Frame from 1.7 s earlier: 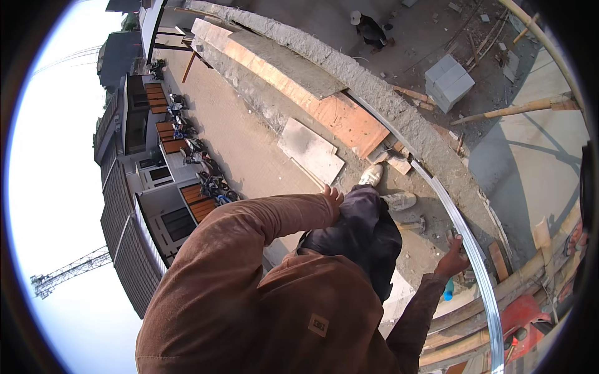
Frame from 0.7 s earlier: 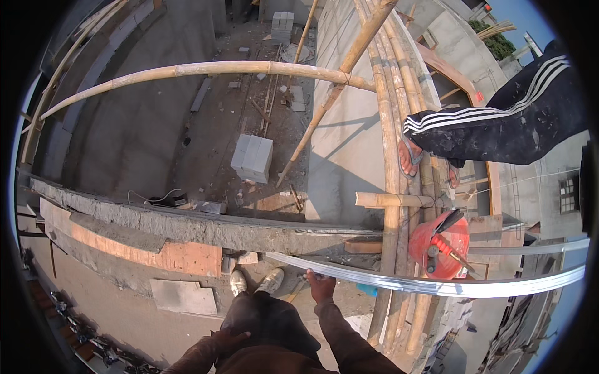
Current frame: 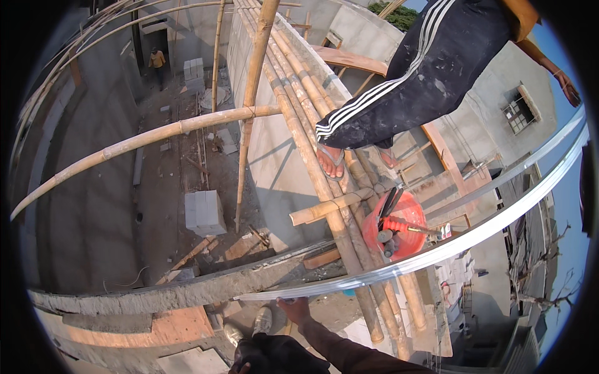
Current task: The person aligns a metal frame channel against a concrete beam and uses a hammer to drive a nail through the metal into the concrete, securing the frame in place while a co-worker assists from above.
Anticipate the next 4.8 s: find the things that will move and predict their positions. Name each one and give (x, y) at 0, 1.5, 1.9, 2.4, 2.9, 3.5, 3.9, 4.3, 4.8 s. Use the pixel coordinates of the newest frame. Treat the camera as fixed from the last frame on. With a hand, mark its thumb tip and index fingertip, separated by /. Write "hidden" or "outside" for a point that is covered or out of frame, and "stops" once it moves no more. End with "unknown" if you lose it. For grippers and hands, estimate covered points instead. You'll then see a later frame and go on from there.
long silver metal channel: (435, 254) (428, 258) (376, 275) (360, 279) (360, 281) (354, 281) (352, 283) (353, 282) (356, 278)
left hand: (258, 364)/(252, 359) (252, 366)/outside (254, 373)/(247, 373) outside outside (232, 322)/(238, 322) (247, 304)/(250, 304) (245, 307)/(249, 307) (255, 305)/(257, 306)
right hand: (277, 300)/(281, 297) (280, 302)/(283, 298) (282, 301)/(287, 292) (282, 300)/(287, 291) (281, 300)/(286, 292) (280, 301)/(288, 290) (282, 301)/(286, 293) (286, 299)/(292, 294) (291, 295)/(294, 291)

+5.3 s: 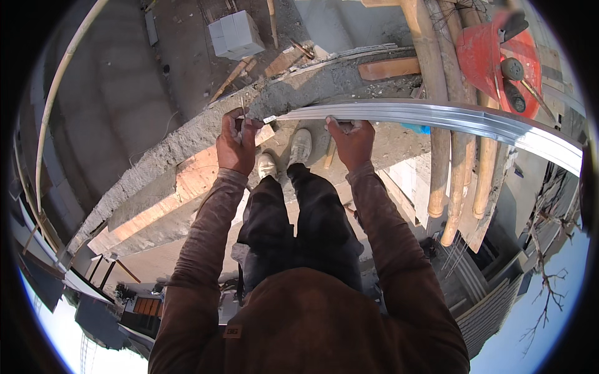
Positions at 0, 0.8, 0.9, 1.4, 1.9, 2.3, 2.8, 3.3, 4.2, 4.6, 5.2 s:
long silver metal channel: (447, 116) (378, 119) (368, 115) (418, 98) (482, 101) (466, 95) stops
steel nail: (243, 106) (276, 99) (277, 94) (302, 154) hidden hidden hidden hidden (312, 137) (310, 135) (309, 130)
left hand: (247, 120)/(245, 113) (288, 114)/(282, 87) (291, 111)/(284, 84) (313, 158)/(307, 155) (318, 136)/(312, 133) (315, 134)/(311, 133) (317, 133)/(311, 128) stops
right hand: (330, 120)/(337, 113) (327, 117)/(338, 106) (327, 116)/(340, 104) (330, 113)/(342, 98) (333, 107)/(344, 93) (345, 111)/(354, 99) (330, 96)/(333, 91) (334, 108)/(338, 102) (328, 107)/(331, 102) (324, 109)/(325, 101) (320, 114)/(321, 101)

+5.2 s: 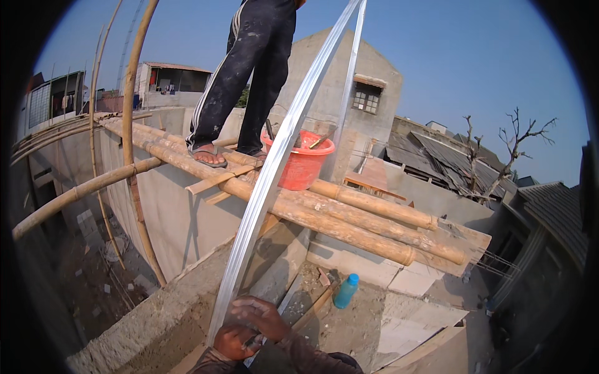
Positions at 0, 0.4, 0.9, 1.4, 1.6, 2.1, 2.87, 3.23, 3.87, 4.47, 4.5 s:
long silver metal channel: (271, 173) (271, 173) (271, 173) (270, 172) (270, 171) (270, 170) (262, 205) (263, 231) (269, 201) (272, 173) (271, 173)
steel nail: (251, 341) (249, 342) hidden hidden hidden hidden (257, 345) (266, 345) (262, 346) hidden hidden
left hand: (261, 341)/(255, 336) (260, 341)/(253, 336) (259, 342)/(253, 337) (258, 343)/(253, 331) (260, 342)/(256, 327) (260, 342)/(257, 327) (260, 347)/(256, 336) (263, 347)/(259, 337) (263, 349)/(258, 338) (237, 344)/(246, 351) (232, 344)/(245, 352)
right hand: (244, 313)/(236, 303) (242, 315)/(235, 305) (241, 316)/(234, 306) (234, 327)/(225, 306) (234, 328)/(225, 305) (235, 326)/(227, 305) (232, 297)/(237, 290) (230, 289)/(237, 293) (228, 293)/(236, 294) stops

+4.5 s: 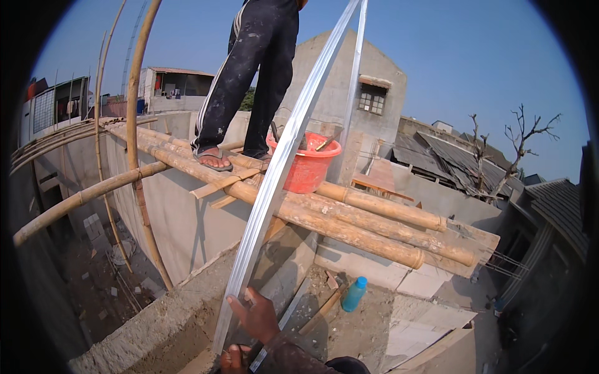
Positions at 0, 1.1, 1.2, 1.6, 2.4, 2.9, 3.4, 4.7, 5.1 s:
long silver metal channel: (277, 173) (278, 171) (278, 179) (281, 195) (278, 205) (283, 188) (281, 162) stops
left hand: (238, 347)/(251, 355) (222, 338)/(238, 335) (220, 336)/(243, 336) (223, 333)/(245, 333) (223, 333)/(246, 333) (223, 336)/(245, 335) (224, 339)/(234, 331) stops
right hand: (230, 299)/(239, 295) (232, 294)/(238, 292) (233, 295)/(239, 294) (233, 305)/(241, 305) (229, 322)/(236, 317) (229, 322)/(237, 320) (226, 323)/(233, 318) stops

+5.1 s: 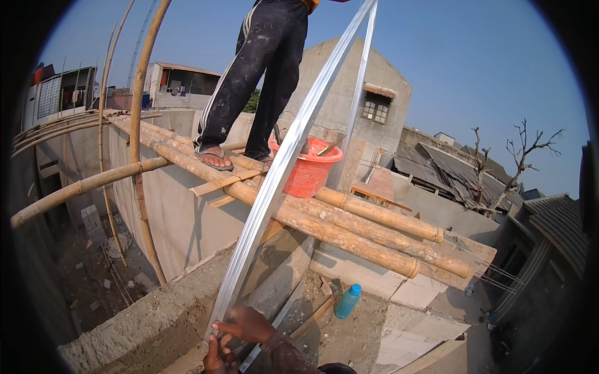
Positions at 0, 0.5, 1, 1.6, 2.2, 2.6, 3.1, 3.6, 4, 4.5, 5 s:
long silver metal channel: (282, 168) (282, 170) (267, 218) (276, 191) (279, 170) (278, 171) (279, 171) (276, 171) (271, 187) (253, 236) (245, 250)
left hand: (214, 341)/(225, 334) (213, 342)/(225, 335) (211, 338)/(231, 338) (208, 338)/(230, 338) (213, 342)/(226, 335) (206, 345)/(228, 339) (207, 345)/(225, 336) (206, 342)/(228, 337) (207, 342)/(229, 339) (231, 345)/(244, 340) (228, 345)/(239, 345)

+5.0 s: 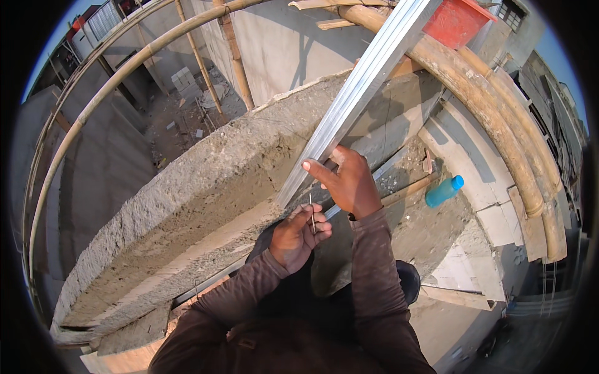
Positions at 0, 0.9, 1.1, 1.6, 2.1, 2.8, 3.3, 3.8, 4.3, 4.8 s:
long silver metal channel: (363, 82) (353, 93) (353, 94) (356, 89) (356, 89) (357, 86) (358, 86) (356, 90) (350, 96) (318, 124)
steel nail: (312, 212) (314, 199) (314, 200) (317, 192) (320, 183) (327, 181) (331, 184) (325, 186) stops
left hand: (306, 205)/(319, 207) (305, 196)/(316, 196) (306, 197)/(316, 198) (316, 188)/(329, 187) (315, 184)/(326, 186) (313, 180)/(327, 177) (315, 182)/(328, 175) (312, 183)/(325, 177) (313, 181)/(326, 178) (311, 179)/(320, 173)
right hand: (307, 165)/(315, 157) (307, 166)/(317, 157) (307, 166)/(317, 158) (308, 166)/(317, 159) (339, 187)/(350, 183) (341, 191)/(349, 183) (341, 193)/(349, 188) (338, 203)/(343, 197) (337, 198)/(341, 189) (418, 229)/(419, 228)

